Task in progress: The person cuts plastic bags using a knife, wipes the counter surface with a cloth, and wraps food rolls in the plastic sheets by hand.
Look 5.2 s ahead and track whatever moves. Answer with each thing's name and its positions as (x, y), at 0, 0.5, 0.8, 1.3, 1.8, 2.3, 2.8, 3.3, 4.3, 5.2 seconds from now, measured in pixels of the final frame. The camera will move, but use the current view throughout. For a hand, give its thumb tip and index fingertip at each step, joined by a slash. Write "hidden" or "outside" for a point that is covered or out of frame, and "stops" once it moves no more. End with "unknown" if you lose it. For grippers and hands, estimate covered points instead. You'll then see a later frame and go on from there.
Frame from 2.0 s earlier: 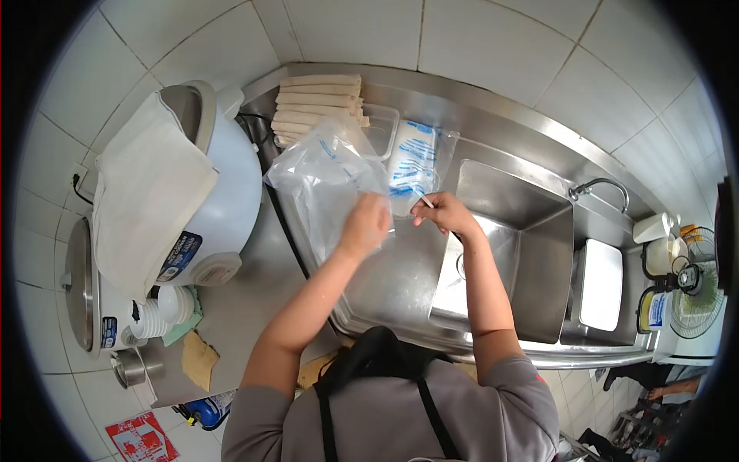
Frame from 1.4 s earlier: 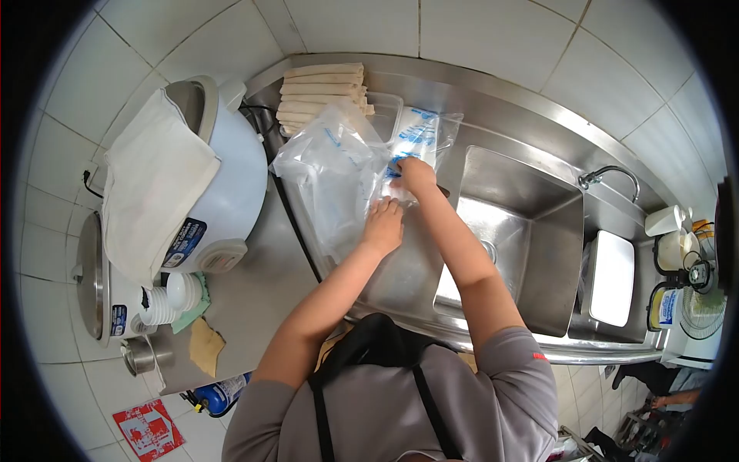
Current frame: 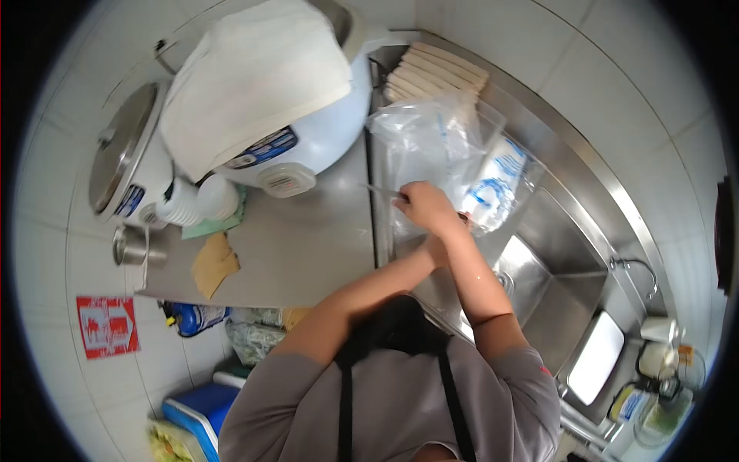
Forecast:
small knife with brown handle: (400, 195) (483, 187) (483, 188) (479, 181) (565, 198) (281, 288) (215, 234) (235, 253) (338, 265) (352, 255)
clear plastic bag with blue print: hidden (458, 195) (456, 195) (456, 192) (524, 168) (241, 236) (183, 288) (182, 280) (263, 272) (252, 271)
left hand: (465, 247)/(471, 221) (470, 242)/(476, 215) (466, 238)/(469, 225) (475, 234)/(475, 210) (496, 335)/(517, 321) outside (176, 315)/(176, 306) (185, 298)/(185, 287) (318, 277)/(308, 270) (329, 266)/(321, 262)
right hand: (399, 205)/(407, 202) (480, 193)/(481, 186) (476, 198)/(479, 189) (478, 190)/(477, 187) (572, 180)/(569, 176) (262, 272)/(259, 271) (210, 245)/(212, 238) (210, 245)/(227, 256) (315, 266)/(321, 270) (325, 253)/(338, 263)

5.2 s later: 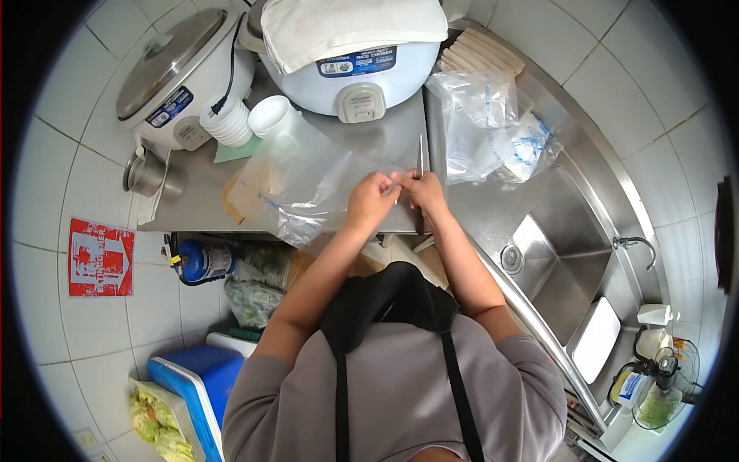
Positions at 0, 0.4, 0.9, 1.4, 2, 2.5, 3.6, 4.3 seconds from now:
small knife with brown handle: (419, 178) (429, 181) (430, 204) (425, 193) (435, 197) (438, 195) (430, 173) (421, 145)
clear plastic bag with blue print: (309, 185) (323, 187) (333, 188) (334, 186) (344, 190) (350, 188) (371, 201) (370, 202)
left hand: (395, 186)/(386, 183) (390, 186)/(390, 188) (400, 192)/(396, 193) (409, 198)/(386, 167) (424, 199)/(419, 192) (430, 213)/(427, 209) (426, 198)/(409, 171) (425, 206)/(412, 177)
right hand: (394, 173)/(402, 185) (416, 183)/(428, 175) (432, 216)/(436, 204) (425, 200)/(425, 183) (440, 205)/(437, 191) (436, 197)/(429, 180) (433, 180)/(431, 165) (427, 149)/(406, 140)

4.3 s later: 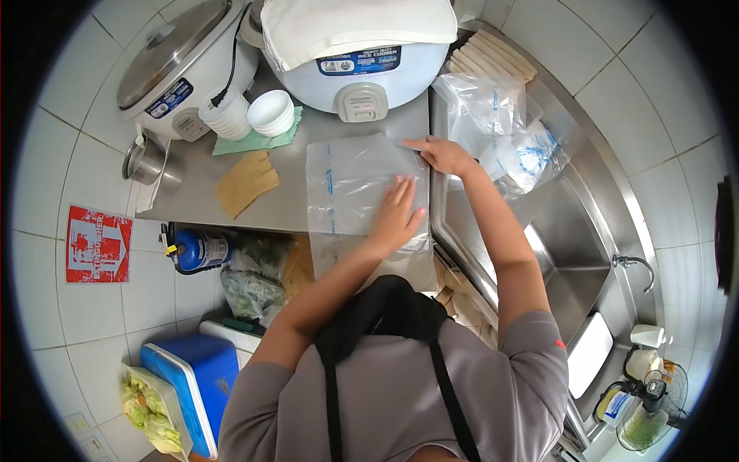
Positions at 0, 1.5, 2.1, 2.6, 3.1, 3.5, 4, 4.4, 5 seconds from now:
small knife with brown handle: (423, 149) (431, 224) (429, 222) (432, 221) (436, 220) (429, 231) (429, 213) (417, 148) (440, 151)
clear plastic bag with blue print: (365, 206) (345, 183) (347, 182) (350, 180) (361, 175) (364, 180) (352, 181) (361, 176) (372, 176)
left hand: (421, 214)/(410, 183) (414, 201)/(391, 174) (415, 214)/(412, 211) (416, 211)/(414, 209) (418, 213)/(412, 201) (365, 227)/(348, 200) (414, 196)/(395, 171) (416, 200)/(398, 171) (416, 229)/(409, 193)
right hand: (428, 153)/(407, 143) (431, 229)/(439, 223) (429, 231)/(435, 227) (433, 227)/(438, 222) (437, 229)/(444, 224) (429, 238)/(435, 232) (431, 218)/(437, 213) (422, 151)/(425, 144) (445, 154)/(448, 148)

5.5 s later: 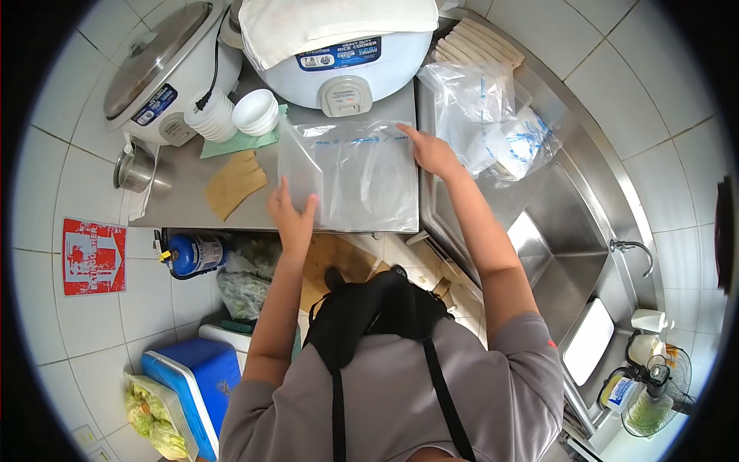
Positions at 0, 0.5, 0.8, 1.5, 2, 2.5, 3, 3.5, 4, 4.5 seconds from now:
small knife with brown handle: (418, 141) (437, 165) (406, 210) (412, 201) (419, 206) (424, 226) (427, 216) (412, 186) (386, 118) (409, 150)
clear plastic bag with blue print: (350, 176) (353, 176) (314, 178) (312, 178) (311, 182) (332, 190) (330, 189) (331, 187) (340, 185) (350, 187)
left hand: (309, 198)/(282, 177) (280, 183)/(274, 179) (343, 169)/(334, 142) (397, 196)/(369, 171) (407, 205)/(400, 196) (409, 203)/(383, 175) (412, 204)/(382, 174) (413, 208)/(383, 175) (420, 227)/(397, 186) (313, 185)/(282, 171)
right hand: (417, 146)/(402, 127) (436, 165)/(428, 149) (403, 219)/(407, 198) (411, 205)/(414, 192) (420, 211)/(425, 201) (424, 231)/(429, 221) (429, 221)/(432, 211) (412, 188)/(415, 181) (388, 120)/(391, 112) (391, 157)/(405, 150)

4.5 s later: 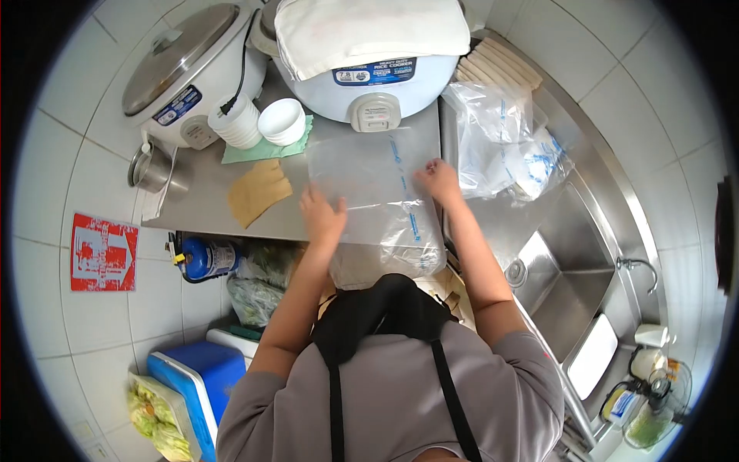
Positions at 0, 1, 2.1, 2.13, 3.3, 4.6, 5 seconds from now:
small knife with brown handle: (433, 169) (535, 115) (313, 174) (296, 175) (533, 168) (584, 161) (509, 165)
clear plastic bag with blue print: (375, 202) (492, 123) stops
clear plastic bag with blue print: hidden hidden hidden hidden (490, 170) (524, 181) (471, 188)
left hand: (340, 199)/(309, 183) (499, 163)/(500, 142) (372, 228)/(375, 222) (368, 231)/(371, 224) (520, 212)/(527, 192) (450, 174)/(451, 175) (437, 187)/(417, 167)
right hand: (416, 175)/(429, 168) (531, 116)/(534, 115) (311, 181)/(315, 176) (298, 181)/(301, 177) (528, 170)/(532, 168) (580, 154)/(572, 149) (508, 143)/(503, 151)

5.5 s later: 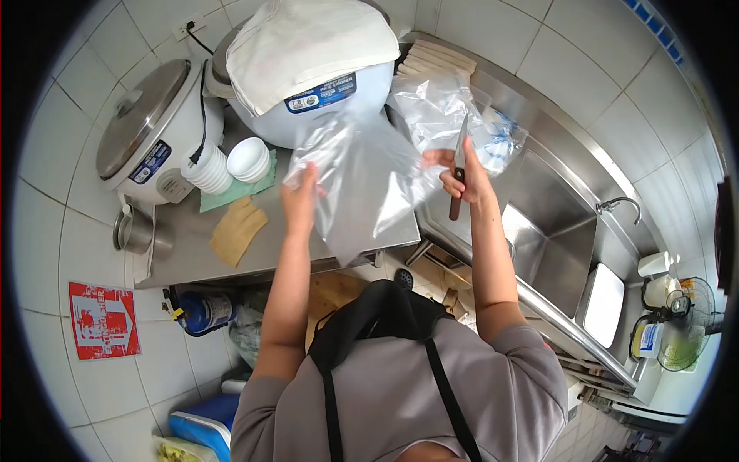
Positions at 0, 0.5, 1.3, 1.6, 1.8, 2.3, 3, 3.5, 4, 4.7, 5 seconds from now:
small knife with brown handle: (460, 167) (395, 174) (385, 175) (383, 180) (391, 175) (390, 176) (402, 185) (422, 218) (401, 203) (413, 211) (417, 236)
clear plastic bag with blue print: (360, 182) (313, 186) (306, 193) (310, 195) (307, 197) (309, 196) (323, 202) (327, 201) (330, 205) (330, 203) (335, 210)
left hand: (313, 164)/(316, 170) (279, 187)/(283, 189) (262, 189)/(259, 191) (338, 198)/(325, 184) (363, 198)/(357, 195) (363, 194)/(357, 193) (387, 204)/(381, 203) (388, 202)/(384, 201) (389, 205)/(371, 182) (402, 215)/(397, 209) (406, 217)/(392, 196)
right hand: (462, 137)/(429, 157) (373, 183)/(376, 169) (364, 183)/(371, 177) (372, 185)/(377, 179) (371, 181)/(377, 181) (370, 185)/(381, 190) (380, 188)/(395, 202) (420, 218)/(427, 217) (401, 209)/(402, 189) (418, 217)/(413, 203) (424, 245)/(418, 226)

